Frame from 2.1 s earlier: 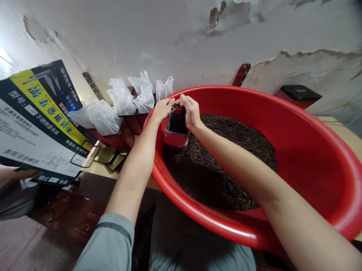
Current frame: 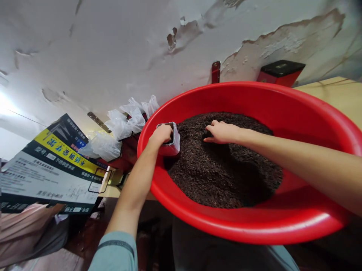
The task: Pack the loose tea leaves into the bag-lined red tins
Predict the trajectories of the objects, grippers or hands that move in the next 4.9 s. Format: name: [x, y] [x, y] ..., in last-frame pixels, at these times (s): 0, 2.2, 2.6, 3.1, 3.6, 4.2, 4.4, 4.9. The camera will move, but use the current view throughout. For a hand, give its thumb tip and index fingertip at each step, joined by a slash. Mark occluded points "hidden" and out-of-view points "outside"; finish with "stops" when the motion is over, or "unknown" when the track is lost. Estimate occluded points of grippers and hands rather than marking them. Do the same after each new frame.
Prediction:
right hand: [204, 140]/[208, 132] [211, 135]/[216, 128] [208, 142]/[214, 135] [210, 141]/[215, 136] [210, 141]/[216, 134] [209, 143]/[214, 136] stops

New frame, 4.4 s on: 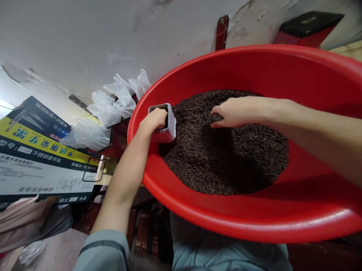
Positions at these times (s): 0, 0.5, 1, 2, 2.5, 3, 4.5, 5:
left hand: [160, 125]/[166, 121] [158, 130]/[166, 124] [159, 129]/[163, 125] [158, 128]/[163, 126] [160, 127]/[164, 124] [161, 124]/[166, 122] [146, 99]/[151, 99] [145, 99]/[149, 99]
right hand: [208, 128]/[213, 120] [207, 128]/[211, 118] [210, 128]/[213, 120] [212, 132]/[215, 125] [213, 132]/[216, 126] [212, 133]/[215, 127] [189, 114]/[187, 109] [154, 87]/[157, 80]

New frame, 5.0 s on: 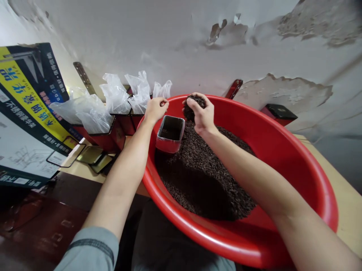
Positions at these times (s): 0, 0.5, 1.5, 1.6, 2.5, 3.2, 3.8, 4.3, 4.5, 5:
left hand: [166, 105]/[169, 105] [165, 104]/[168, 104] [167, 105]/[170, 106] [167, 105]/[170, 106] [168, 106]/[171, 107] [171, 108]/[175, 112] [175, 111]/[176, 116] [170, 130]/[175, 129] [170, 132]/[174, 132] [170, 127]/[174, 127]
right hand: [186, 100]/[187, 95] [170, 114]/[173, 109] [192, 142]/[196, 132] [192, 143]/[195, 134] [189, 102]/[188, 100] [173, 110]/[177, 108] [185, 114]/[183, 110] [203, 160]/[205, 145] stops

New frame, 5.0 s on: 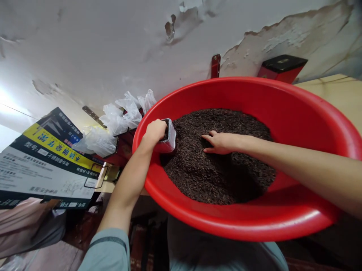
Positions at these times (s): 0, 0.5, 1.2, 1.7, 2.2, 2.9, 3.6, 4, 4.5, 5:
left hand: [160, 131]/[166, 129] [162, 133]/[166, 130] [161, 133]/[168, 129] [162, 136]/[168, 132] [162, 138]/[167, 134] [159, 139]/[164, 137] [157, 138]/[162, 137] [159, 137]/[164, 138] [164, 140]/[164, 139] [164, 139]/[165, 139]

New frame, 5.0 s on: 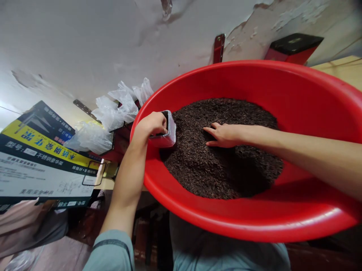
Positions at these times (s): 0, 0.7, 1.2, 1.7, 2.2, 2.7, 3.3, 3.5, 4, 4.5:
left hand: [162, 132]/[163, 132] [161, 132]/[169, 126] [158, 124]/[170, 121] [160, 127]/[164, 124] [163, 128]/[168, 122] [160, 125]/[168, 124] [153, 107]/[159, 102] [152, 107]/[158, 101] [146, 108]/[151, 102] [147, 107]/[152, 103]
right hand: [205, 142]/[203, 128] [206, 142]/[204, 127] [205, 143]/[203, 128] [206, 142]/[204, 127] [206, 143]/[204, 127] [201, 142]/[202, 128] [200, 135]/[202, 133] [192, 124]/[194, 127] [148, 102]/[152, 105] [144, 103]/[149, 106]

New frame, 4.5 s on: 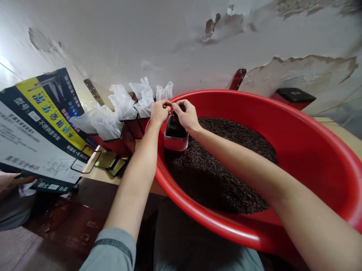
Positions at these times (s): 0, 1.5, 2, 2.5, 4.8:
left hand: [168, 107]/[174, 105] [180, 113]/[182, 114] [168, 105]/[171, 107] [170, 107]/[173, 110] [167, 105]/[169, 105]
right hand: [172, 103]/[174, 107] [210, 140]/[209, 143] [176, 90]/[176, 100] [178, 106]/[176, 109] unknown

